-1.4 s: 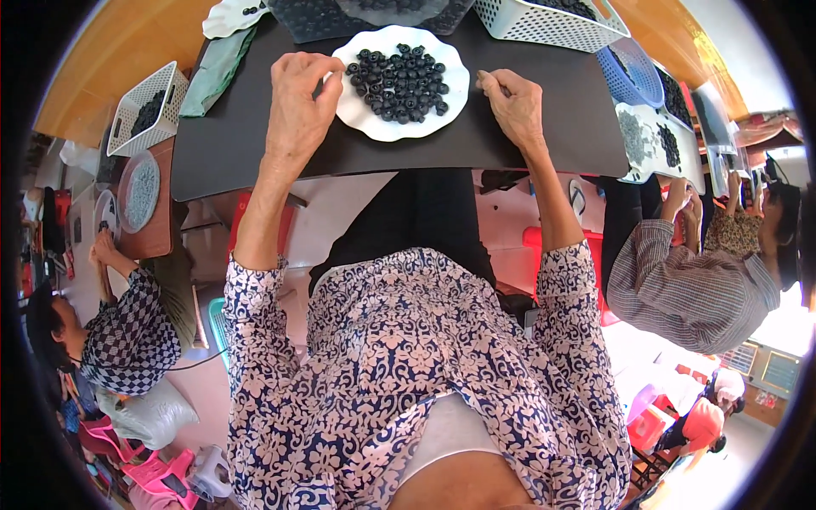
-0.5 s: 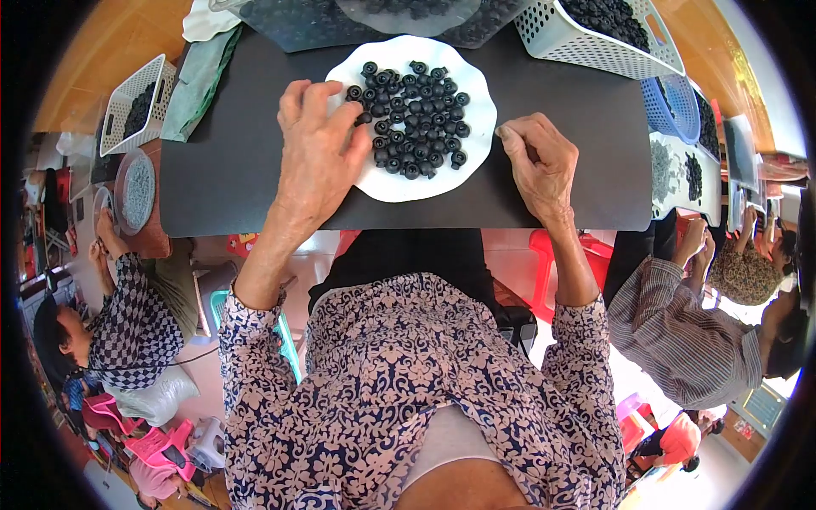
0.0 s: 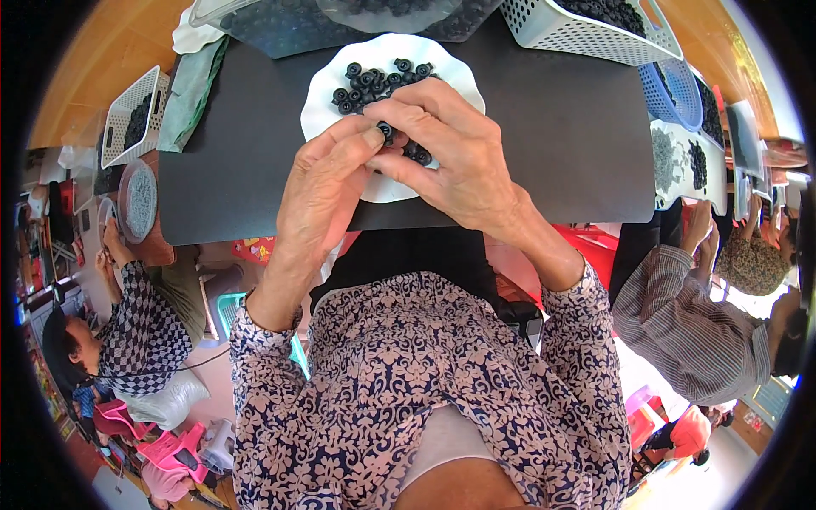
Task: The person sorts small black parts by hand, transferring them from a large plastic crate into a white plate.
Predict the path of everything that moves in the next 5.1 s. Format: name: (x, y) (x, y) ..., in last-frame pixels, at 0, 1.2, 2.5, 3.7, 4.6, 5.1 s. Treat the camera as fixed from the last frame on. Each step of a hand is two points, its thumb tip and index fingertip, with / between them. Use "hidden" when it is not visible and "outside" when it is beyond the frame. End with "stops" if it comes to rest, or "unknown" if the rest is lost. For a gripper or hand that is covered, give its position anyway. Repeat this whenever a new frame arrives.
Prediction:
small black round part: (384, 131) (430, 83) hidden hidden hidden hidden
handful of small black parts: hidden hidden hidden (446, 86) (430, 88) (443, 81)
left hand: (368, 130)/(393, 120) (336, 97)/(340, 71) (361, 99)/(372, 95) (396, 28)/(434, 41) (362, 106)/(368, 102) (373, 44)/(402, 49)
right hand: (381, 163)/(374, 116) (416, 94)/(404, 82) (380, 110)/(365, 75) (398, 81)/(396, 62) (383, 117)/(371, 71) (372, 110)/(371, 79)

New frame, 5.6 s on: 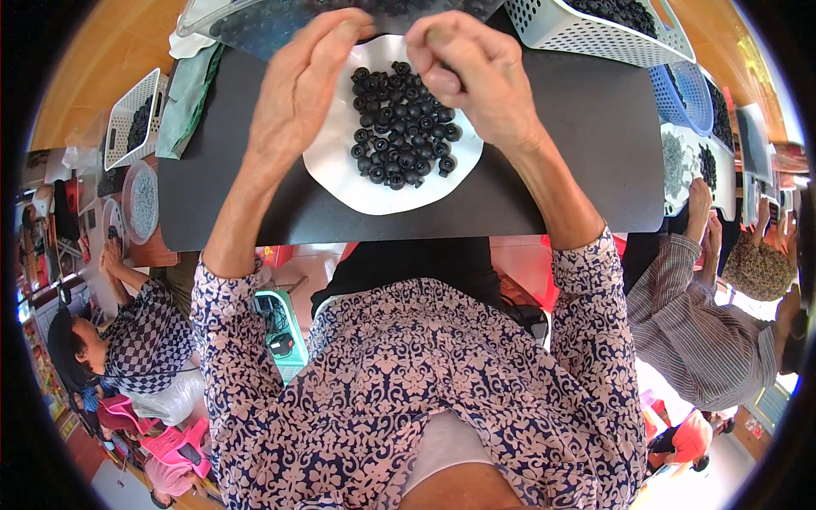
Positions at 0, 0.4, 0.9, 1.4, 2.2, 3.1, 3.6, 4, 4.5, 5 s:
small black round part: hidden hidden (361, 80) (383, 82) (389, 84) hidden hidden hidden hidden hidden
handful of small black parts: (455, 71) (467, 65) (453, 67) (439, 84) (431, 91) (464, 71) (460, 71) (460, 74) (445, 67) (437, 82)
left hand: (354, 37)/(365, 29) (346, 84)/(365, 58) (352, 93)/(360, 70) (367, 77)/(391, 72) (391, 24)/(437, 46) (345, 39)/(355, 47) (363, 99)/(370, 77) (357, 94)/(364, 74) (360, 59)/(389, 66) (365, 28)/(397, 40)
right hand: (436, 31)/(414, 54) (477, 12)/(447, 62) (401, 65)/(398, 59) (383, 105)/(374, 66) (384, 107)/(385, 81) (448, 29)/(430, 59) (447, 25)/(429, 68) (442, 31)/(426, 68) (392, 85)/(386, 53) (382, 100)/(376, 67)

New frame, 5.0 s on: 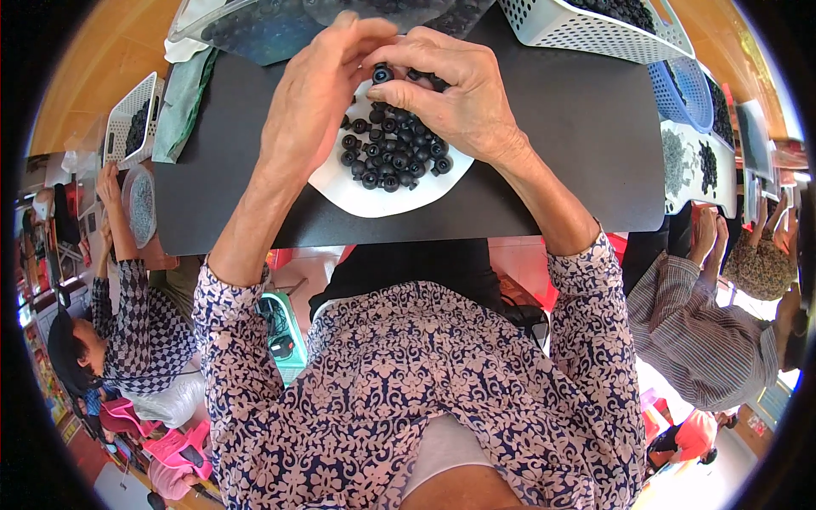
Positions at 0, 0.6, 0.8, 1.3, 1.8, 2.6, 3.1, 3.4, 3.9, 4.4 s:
small black round part: hidden hidden (350, 97) (364, 89) (363, 64) (387, 73) (412, 37) (410, 40) (393, 66) (401, 62)
handful of small black parts: (431, 80) (454, 72) (458, 69) (460, 60) (441, 67) (433, 76) (463, 52) (465, 53) (439, 70) (438, 69)
left hand: (357, 27)/(390, 38) (389, 16)/(404, 21) (337, 92)/(345, 74) (357, 98)/(356, 80) (360, 75)/(369, 70) (384, 13)/(424, 40) (365, 7)/(413, 18) (375, 32)/(414, 46) outside/(426, 18) outside/(453, 19)
right hand: (375, 98)/(369, 66) (420, 31)/(398, 39) (440, 15)/(413, 42) (413, 42)/(399, 53) (385, 80)/(382, 46) (380, 95)/(376, 67) (401, 57)/(399, 31) (407, 44)/(401, 25) (384, 86)/(387, 58) (385, 82)/(403, 59)

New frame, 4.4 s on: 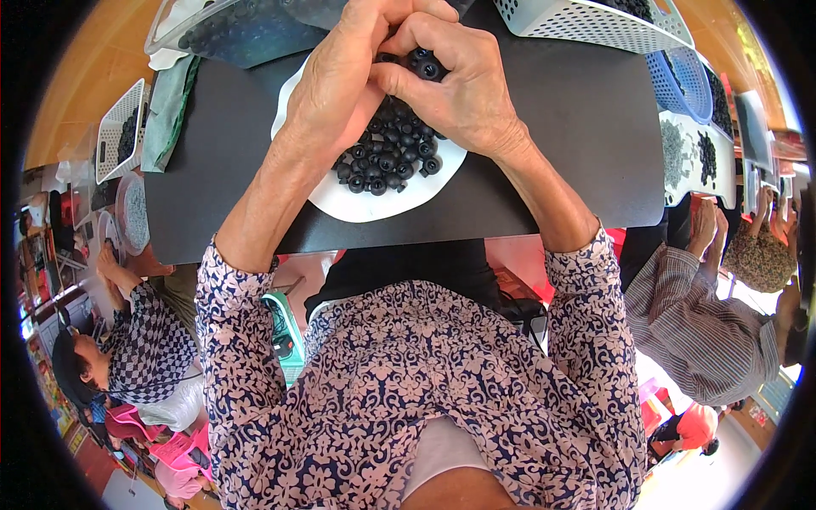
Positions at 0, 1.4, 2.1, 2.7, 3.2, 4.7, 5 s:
small black round part: hidden (329, 101) (365, 68) (368, 69) (374, 67) hidden hidden
handful of small black parts: (426, 65) (437, 76) (417, 70) (407, 83) (412, 91) hidden hidden
left hand: outside/(439, 12) (333, 110)/(342, 85) (346, 59)/(376, 69) (342, 58)/(377, 74) (373, 10)/(417, 42) (451, 249)/(465, 247) (448, 244)/(456, 242)
right hand: (370, 81)/(388, 56) (383, 62)/(373, 72) (363, 88)/(358, 61) (362, 92)/(361, 53) (361, 87)/(360, 59) outside (505, 13)/(498, 24)

